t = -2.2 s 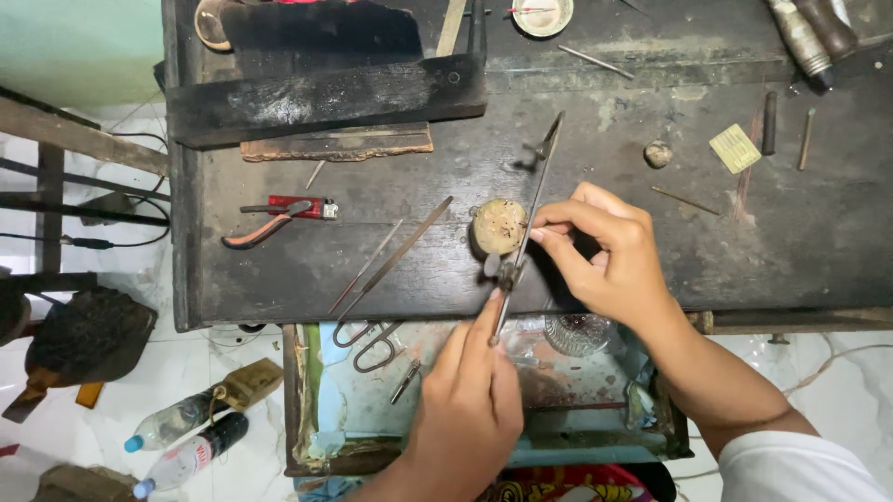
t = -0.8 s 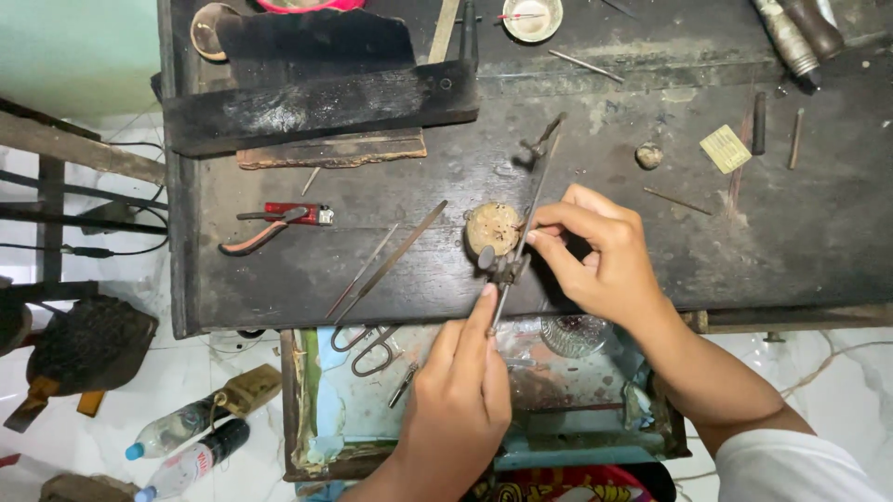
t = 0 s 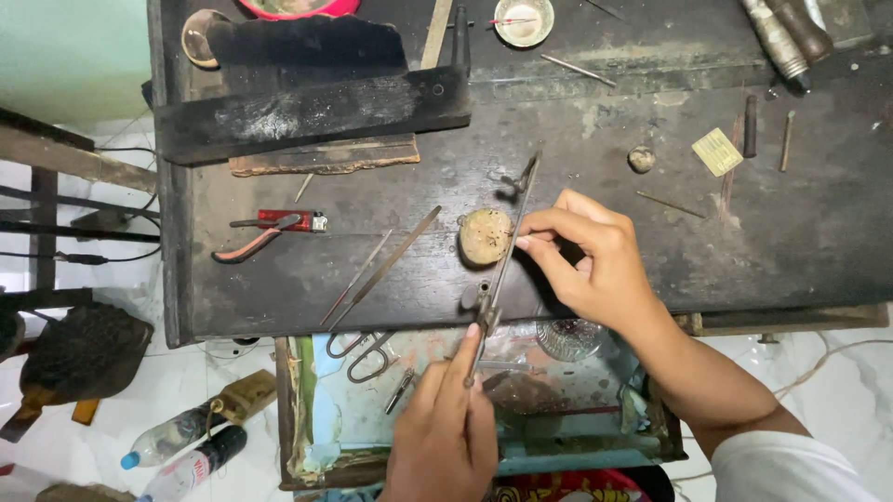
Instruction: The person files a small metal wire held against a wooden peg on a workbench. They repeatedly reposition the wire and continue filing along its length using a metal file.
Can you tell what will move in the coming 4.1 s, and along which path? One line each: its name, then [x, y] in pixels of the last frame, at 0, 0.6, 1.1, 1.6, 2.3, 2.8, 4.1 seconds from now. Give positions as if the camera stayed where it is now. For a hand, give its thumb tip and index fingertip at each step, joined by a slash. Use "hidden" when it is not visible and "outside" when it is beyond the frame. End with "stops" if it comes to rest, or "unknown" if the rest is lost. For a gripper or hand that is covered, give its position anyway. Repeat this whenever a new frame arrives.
jeweler's frame saw: [500, 282] [512, 254] [496, 280] [486, 295] [490, 282] [437, 278] [442, 277]
small metal wire: [515, 237] [516, 234] [512, 237] [569, 196] [579, 206] [559, 222] [579, 167]
left hand: [477, 389]/[475, 327] [479, 345]/[483, 295] [477, 375]/[474, 327] [466, 376]/[463, 339] [475, 371]/[475, 336] [456, 370]/[449, 344] [458, 369]/[451, 341]
right hand: [521, 236]/[521, 237] [522, 234]/[522, 234] [520, 237]/[519, 238] [575, 196]/[574, 191] [586, 209]/[582, 206] [568, 226]/[563, 226] [591, 170]/[580, 166]

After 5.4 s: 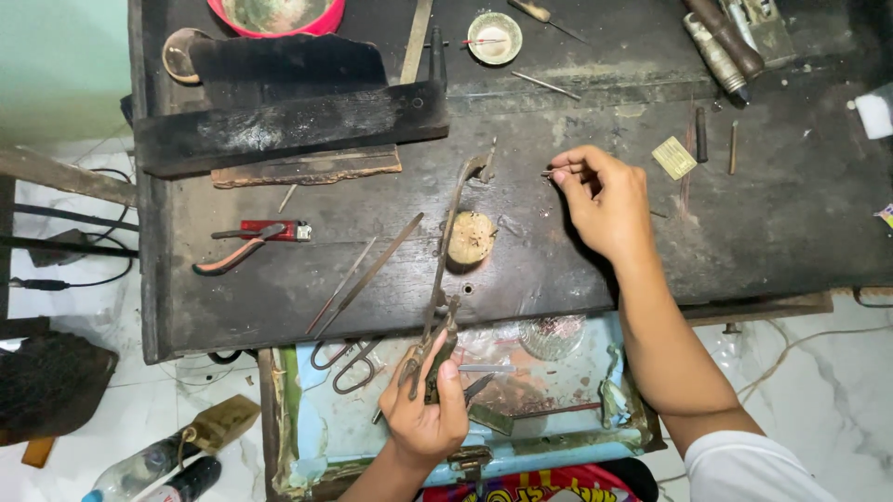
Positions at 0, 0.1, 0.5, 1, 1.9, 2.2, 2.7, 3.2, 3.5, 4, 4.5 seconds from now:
jeweler's frame saw: [440, 276] [439, 275] [439, 276] [434, 272] [292, 283] [309, 276] [352, 213] [369, 202] [377, 201] [378, 203] [336, 249]
small metal wire: [550, 172] [551, 172] [554, 175] [513, 207] [503, 243] [497, 251] [482, 260] [480, 258] [480, 259] [479, 261] [510, 238]
left hand: [446, 366]/[441, 336] [445, 367]/[441, 337] [447, 367]/[441, 335] [443, 367]/[438, 332] [354, 350]/[329, 325] [369, 343]/[341, 316] [451, 285]/[427, 281] [466, 264]/[439, 271] [467, 261]/[440, 278] [468, 262]/[439, 281] [398, 368]/[407, 319]
right hand: [560, 173]/[553, 167] [562, 173]/[554, 167] [566, 176]/[560, 169] [518, 207]/[521, 205] [510, 245]/[518, 238] [504, 252]/[513, 248] [492, 259]/[503, 259] [486, 259]/[513, 266] [488, 259]/[517, 271] [484, 258]/[519, 275] [518, 237]/[523, 231]

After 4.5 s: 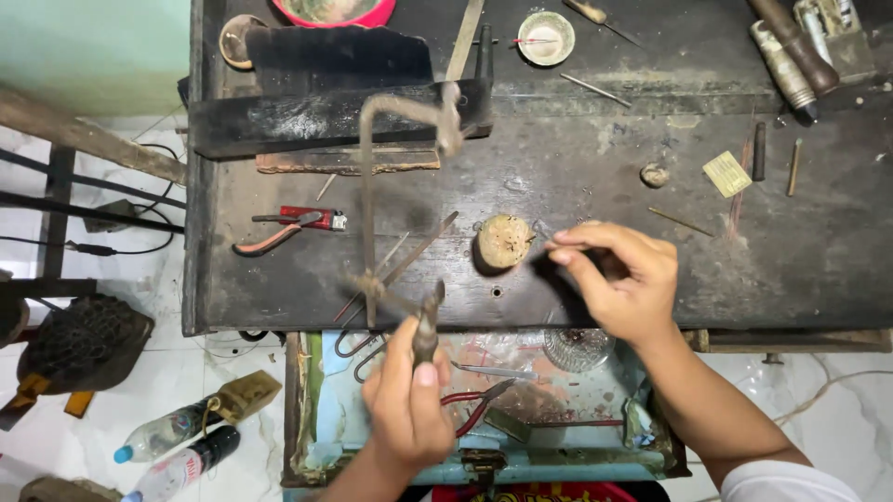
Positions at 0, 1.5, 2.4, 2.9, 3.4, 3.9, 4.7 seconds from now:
jeweler's frame saw: [370, 245] [523, 286] [525, 287] [523, 284] [522, 284] [519, 284] [516, 263]
small metal wire: [546, 248] [520, 220] [517, 221] [515, 221] [514, 221] [516, 220] [527, 243]
left hand: [421, 370]/[433, 321] [491, 397]/[487, 331] [496, 397]/[490, 327] [496, 398]/[490, 326] [495, 403]/[490, 329] [494, 392]/[489, 326] [489, 356]/[490, 306]
right hand: [553, 248]/[560, 243] [540, 221]/[531, 226] [533, 225]/[524, 227] [522, 223]/[522, 230] [521, 223]/[522, 229] [521, 223]/[522, 227] [531, 248]/[534, 242]

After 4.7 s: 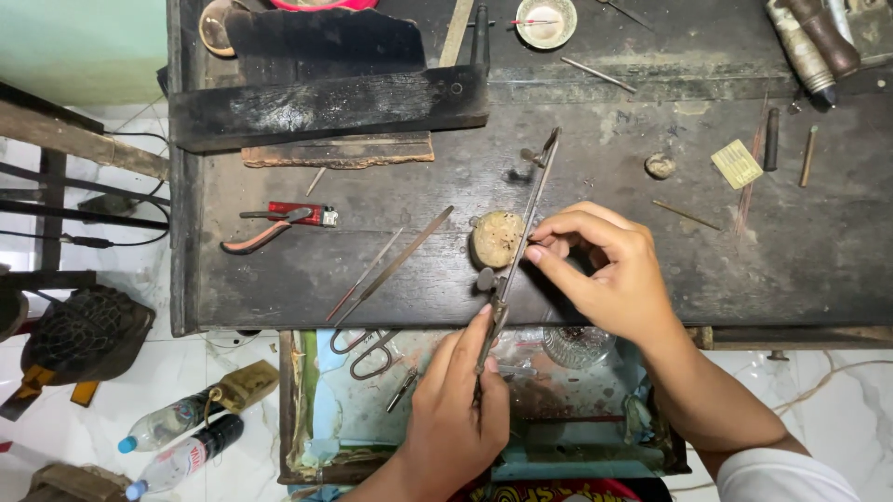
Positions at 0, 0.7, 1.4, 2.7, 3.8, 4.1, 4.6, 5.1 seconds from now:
jeweler's frame saw: [515, 265] [522, 264] [518, 267] [526, 247] [518, 268] [526, 249] [526, 250] [516, 266]
left hand: [486, 362]/[487, 311] [484, 360]/[491, 303] [488, 365]/[489, 313] [491, 345]/[497, 294] [491, 374]/[493, 314] [495, 349]/[498, 293] [493, 348]/[499, 294] [490, 370]/[490, 314]

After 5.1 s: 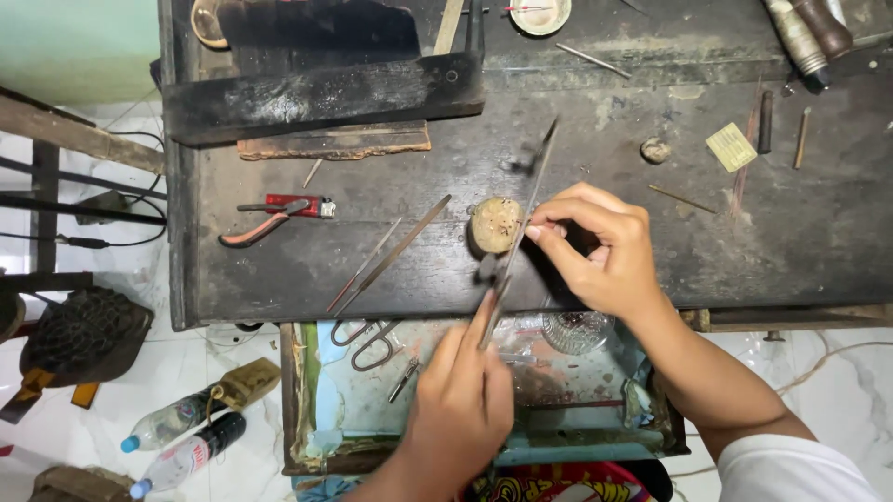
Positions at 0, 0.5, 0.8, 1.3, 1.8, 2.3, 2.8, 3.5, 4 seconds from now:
jeweler's frame saw: [515, 248] [510, 278] [512, 257] [512, 270] [501, 283] [461, 295] [402, 263] [392, 257] [405, 258]
small metal wire: [525, 224] [526, 226] [525, 226] [527, 227] [527, 224] [551, 215] [513, 229] [560, 175] [585, 147]
left hand: [491, 351]/[490, 295] [485, 386]/[486, 322] [484, 356]/[486, 302] [482, 369]/[484, 314] [474, 384]/[480, 331] [454, 360]/[451, 328] [441, 348]/[424, 317] [437, 348]/[421, 318] [443, 348]/[428, 320]
right hand: [531, 224]/[533, 225] [531, 225]/[533, 224] [532, 223]/[533, 228] [534, 225]/[534, 227] [534, 223]/[536, 223] [558, 216]/[560, 216] [521, 223]/[516, 225] [615, 145]/[609, 145] [592, 148]/[585, 145]

